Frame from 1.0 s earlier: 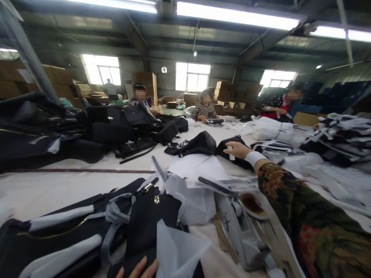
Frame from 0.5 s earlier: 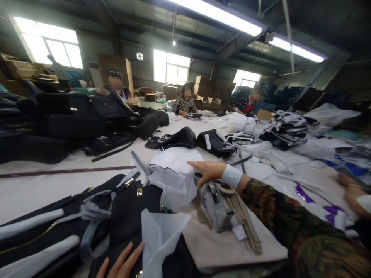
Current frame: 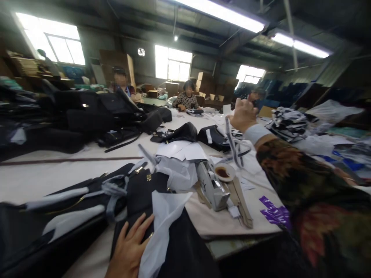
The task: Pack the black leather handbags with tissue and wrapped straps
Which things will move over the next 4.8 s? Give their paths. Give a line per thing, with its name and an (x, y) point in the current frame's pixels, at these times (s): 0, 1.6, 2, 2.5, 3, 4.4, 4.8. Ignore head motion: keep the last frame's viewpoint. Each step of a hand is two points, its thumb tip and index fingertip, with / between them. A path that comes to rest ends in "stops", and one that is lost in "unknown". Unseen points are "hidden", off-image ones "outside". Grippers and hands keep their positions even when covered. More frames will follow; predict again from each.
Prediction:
black leather handbag with gold clasp: (154, 239) outside outside outside outside outside outside
white tissue sheet: (162, 224) hidden (182, 209) (179, 213) (172, 202) (165, 223) (173, 221)
gray wrapped handbag strap: (232, 143) (235, 158) stops
left hand: (149, 245)/(161, 231) outside outside outside outside (158, 274)/(156, 237) (168, 258)/(163, 228)

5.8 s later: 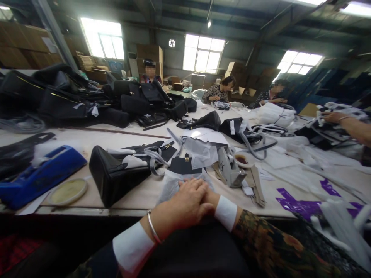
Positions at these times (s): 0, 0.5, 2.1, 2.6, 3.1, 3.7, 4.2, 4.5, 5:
black leather handbag with gold clasp: (185, 229) (189, 223) hidden hidden (193, 210) (189, 226) (188, 227) (190, 224) (190, 220)
white tissue sheet: (179, 189) (193, 198) hidden hidden (194, 191) (190, 201) (193, 202) (195, 200) (193, 198)
white foam tube: hidden hidden hidden outside (339, 183) (174, 174) (178, 178) (183, 181) (181, 179)
left hand: (212, 208)/(209, 184) (198, 210)/(197, 188) unknown
right hand: (182, 207)/(180, 184) (199, 184)/(202, 168) (277, 191)/(276, 187) (343, 221)/(347, 220) (343, 195)/(339, 186) (183, 179)/(181, 179) (188, 182)/(183, 184) (198, 181)/(195, 180) (185, 167)/(188, 161)

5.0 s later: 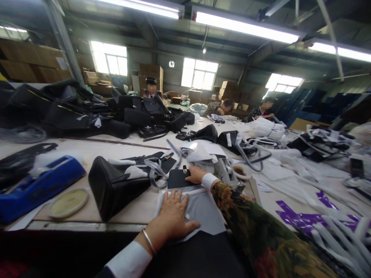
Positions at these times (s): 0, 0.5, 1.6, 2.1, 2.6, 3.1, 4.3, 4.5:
black leather handbag with gold clasp: (191, 236) (192, 242) (193, 250) (194, 248) stops
white tissue sheet: (194, 211) (196, 214) (179, 231) (179, 231) (177, 230) (179, 230) (181, 227) (182, 226)
left hand: (200, 226)/(188, 195) (200, 225)/(190, 196) (170, 234)/(168, 231) (175, 237)/(178, 229) (178, 239)/(181, 231) (177, 240)/(182, 227) (175, 245)/(177, 234) (176, 244)/(178, 234)
right hand: (185, 178)/(188, 172) (184, 179)/(188, 177) (192, 224)/(189, 218) (190, 215)/(196, 221) (194, 211)/(201, 219) stops

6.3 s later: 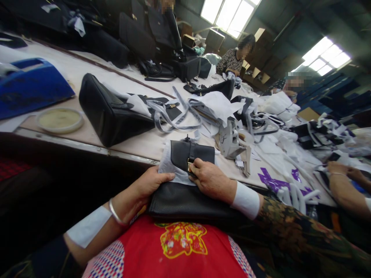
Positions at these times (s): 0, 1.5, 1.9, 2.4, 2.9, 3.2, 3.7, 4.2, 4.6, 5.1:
black leather handbag with gold clasp: (190, 189) (189, 190) (191, 190) (192, 185) (194, 184) (194, 184) (195, 184) (195, 185) (195, 183) (196, 182)
white tissue sheet: (179, 174) (179, 176) (179, 174) (183, 174) (183, 173) (183, 173) (182, 172) (182, 174) (183, 171) (186, 167)
left hand: (178, 177)/(180, 172) (177, 178)/(177, 173) (178, 177)/(178, 173) (177, 169)/(172, 169) (178, 176)/(178, 170) (178, 176)/(178, 171) (178, 176)/(177, 171) (179, 176)/(179, 171) (178, 173)/(178, 170) (178, 168)/(178, 166)
right hand: (189, 177)/(190, 172) (194, 180)/(193, 174) (191, 176)/(192, 173) (193, 159)/(200, 169) (194, 158)/(201, 167) (194, 161)/(202, 168) (194, 168)/(195, 168) (194, 176)/(196, 171) (204, 165)/(202, 170) (200, 174)/(192, 162)

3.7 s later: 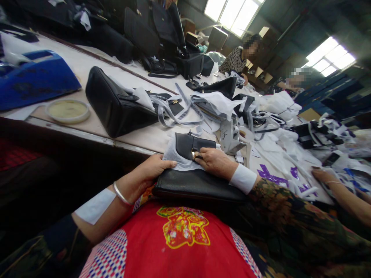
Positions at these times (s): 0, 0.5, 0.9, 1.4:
left hand: (181, 165)/(180, 162) (182, 164)/(181, 161) (180, 162)/(180, 161) (181, 157)/(180, 157)
right hand: (195, 159)/(196, 160) (196, 167)/(197, 162) (205, 156)/(203, 161) (202, 163)/(194, 154)

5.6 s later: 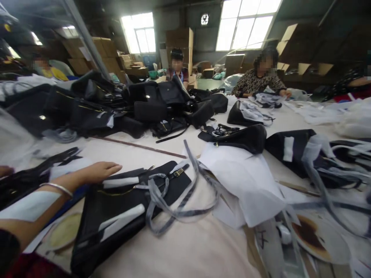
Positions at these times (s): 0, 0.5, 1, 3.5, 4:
black leather handbag with wrapped handles: (119, 210) (144, 255) outside hidden hidden

